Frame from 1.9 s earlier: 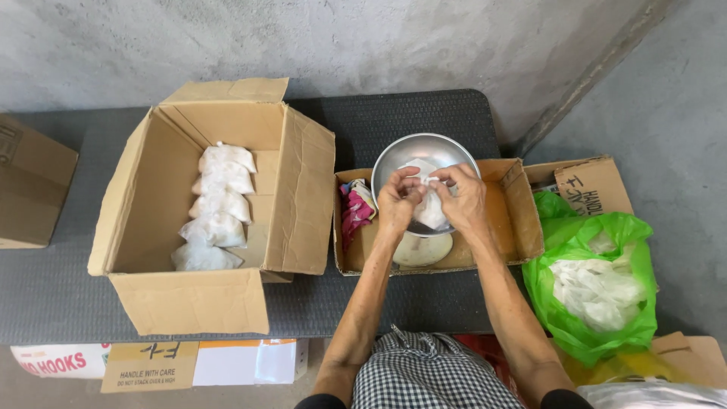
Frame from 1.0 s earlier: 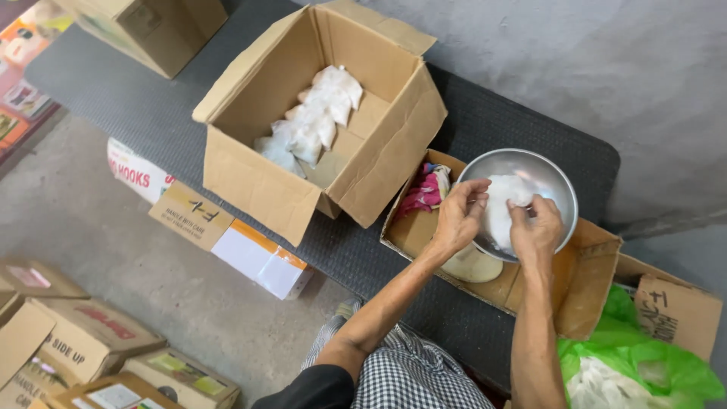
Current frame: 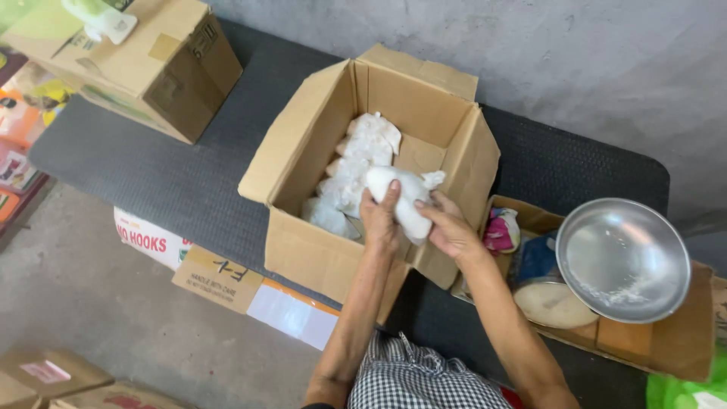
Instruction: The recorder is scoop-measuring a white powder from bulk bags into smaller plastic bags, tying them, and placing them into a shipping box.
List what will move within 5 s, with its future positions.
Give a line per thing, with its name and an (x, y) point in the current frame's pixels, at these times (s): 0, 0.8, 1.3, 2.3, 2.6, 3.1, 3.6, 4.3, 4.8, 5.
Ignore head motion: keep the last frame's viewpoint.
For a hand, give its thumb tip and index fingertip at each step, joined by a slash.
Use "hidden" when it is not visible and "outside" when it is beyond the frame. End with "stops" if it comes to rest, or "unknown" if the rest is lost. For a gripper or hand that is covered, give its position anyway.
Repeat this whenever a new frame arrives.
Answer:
small tied bag of white powder: (402, 200) (404, 137) (409, 145) stops
left hand: (395, 182)/(388, 176) (386, 128)/(388, 138) (404, 144)/(423, 145) (521, 315)/(517, 278) (492, 287)/(513, 280) (514, 318)/(521, 287) (590, 357)/(622, 376) (655, 396)/(667, 396) (685, 393)/(687, 389) outside/(719, 379)
right hand: (420, 200)/(415, 184) (431, 126)/(451, 114) (445, 141)/(459, 112) (578, 297)/(534, 267) (511, 316)/(518, 283) (528, 293)/(515, 271) (622, 383)/(638, 365) outside outside outside

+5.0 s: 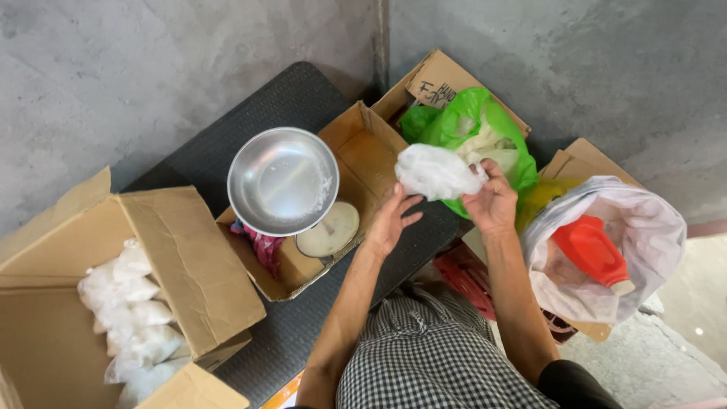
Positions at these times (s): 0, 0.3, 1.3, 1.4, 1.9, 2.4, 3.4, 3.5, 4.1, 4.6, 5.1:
thin translucent plastic bag: (437, 173) (405, 185) (367, 221) (359, 227) (348, 247) (342, 266) (390, 266) (385, 273) (378, 289) (366, 293) (365, 305)
left hand: (398, 189)/(405, 180) (374, 182)/(380, 179) (303, 246)/(302, 237) (321, 258)/(326, 240) (320, 262)/(327, 256) (316, 284)/(296, 285) (340, 298)/(353, 285) (328, 301)/(342, 285) (324, 318)/(331, 299) (316, 310)/(326, 301) (318, 321)/(317, 300)
right hand: (486, 186)/(486, 166) (460, 187)/(460, 172) (400, 202)/(400, 186) (381, 223)/(384, 207) (388, 262)/(382, 244) (383, 253)/(377, 237) (429, 226)/(422, 225) (424, 236)/(421, 236) (421, 236)/(411, 237) (403, 251)/(400, 250) (405, 254)/(397, 254)

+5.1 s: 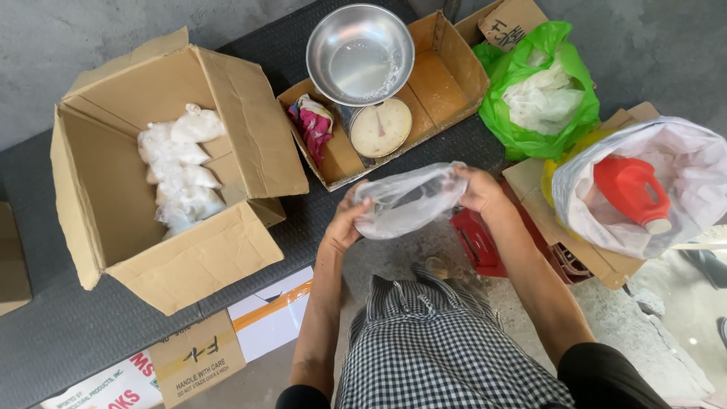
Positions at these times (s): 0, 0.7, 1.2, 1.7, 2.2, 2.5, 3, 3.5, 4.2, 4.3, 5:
thin translucent plastic bag: (408, 201) (406, 177) (392, 96) (361, 100) (357, 97) (365, 92) (369, 100) (366, 95) (366, 100) (367, 100) (373, 93)
left hand: (368, 200)/(367, 184) (352, 168)/(356, 169) (362, 140)/(369, 100) (325, 119)/(312, 79) (328, 103)/(325, 66) (342, 95)/(360, 78) (340, 116)/(350, 95) (341, 121)/(355, 88) (343, 118)/(352, 102) (340, 117)/(344, 109) (350, 94)/(360, 72)
right hand: (454, 165)/(444, 167) (457, 186)/(443, 178) (426, 103)/(431, 23) (403, 100)/(383, 51) (394, 88)/(371, 55) (394, 81)/(372, 49) (386, 124)/(366, 106) (383, 113)/(357, 97) (387, 92)/(369, 81) (395, 90)/(377, 78) (384, 95)/(382, 78)

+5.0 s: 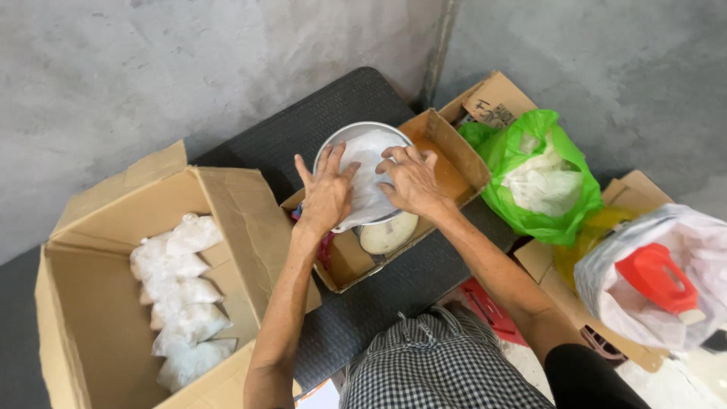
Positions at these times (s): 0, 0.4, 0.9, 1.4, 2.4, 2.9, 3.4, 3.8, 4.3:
thin translucent plastic bag: (367, 175) (377, 180) (343, 175) stops
red plastic scoop: (658, 278) (658, 278) (658, 278) (627, 256) (637, 246) (630, 244) (638, 234) (667, 238) (651, 221)
left hand: (348, 193)/(356, 172) (364, 181)/(367, 162) (472, 170)/(473, 134) (628, 239)/(618, 205) (629, 239)/(624, 219) (631, 229)/(612, 208) (621, 223)/(613, 207) (631, 210)/(629, 190) (617, 213)/(620, 189)
right hand: (382, 190)/(379, 174) (418, 186)/(422, 164) (635, 229)/(650, 212) (624, 262)/(662, 251) (623, 258)/(669, 252) (625, 237)/(647, 245) (630, 234)/(662, 238) (652, 243)/(688, 252) (637, 227)/(671, 230)

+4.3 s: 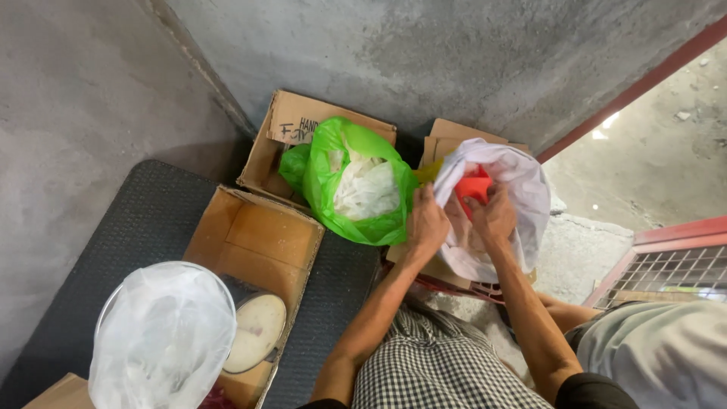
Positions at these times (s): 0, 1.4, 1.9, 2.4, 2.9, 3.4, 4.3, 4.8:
thin translucent plastic bag: (162, 339) (162, 339) (216, 245) (260, 249) (361, 193) (354, 185) (220, 289) (154, 349)
red plastic scoop: (474, 189) (493, 220) (498, 216) (512, 214) (525, 221) (502, 212) (314, 290) (189, 346)
left hand: (439, 208)/(432, 183) (431, 200)/(416, 171) (256, 245)/(232, 242) (324, 233)/(306, 215) (360, 205)/(332, 192) (329, 212)/(317, 209) (156, 358)/(144, 344) outside
right hand: (466, 200)/(491, 189) (495, 242)/(521, 232) (502, 239)/(528, 225) (519, 236)/(547, 225) (532, 245)/(560, 233) (517, 237)/(543, 219) (346, 303)/(352, 273) (219, 359)/(218, 321)

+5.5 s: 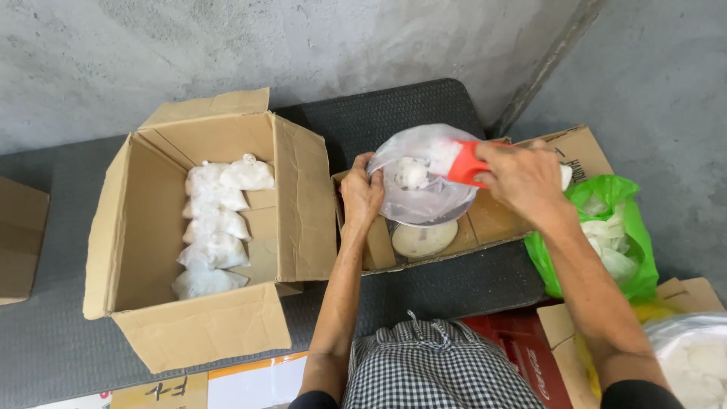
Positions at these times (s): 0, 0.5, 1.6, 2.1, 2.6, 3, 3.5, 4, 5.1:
thin translucent plastic bag: (420, 177) (420, 177) (423, 173) (428, 164) stops
red plastic scoop: (468, 162) (454, 164) (463, 164) (516, 187) outside outside (706, 384) (684, 352) (688, 361)
left hand: (377, 168)/(373, 156) (383, 166)/(377, 152) (389, 173)/(380, 154) (411, 177)/(408, 159) (564, 235)/(567, 224) (657, 328)/(662, 311) (695, 370)/(692, 332) (707, 356)/(713, 317) (697, 371)/(722, 349)
right hand: (480, 178)/(476, 158) (473, 167)/(468, 163) (483, 183)/(488, 165) (533, 219)/(557, 215) outside outside (699, 406)/outside (673, 368)/(709, 372) (678, 362)/(703, 371)

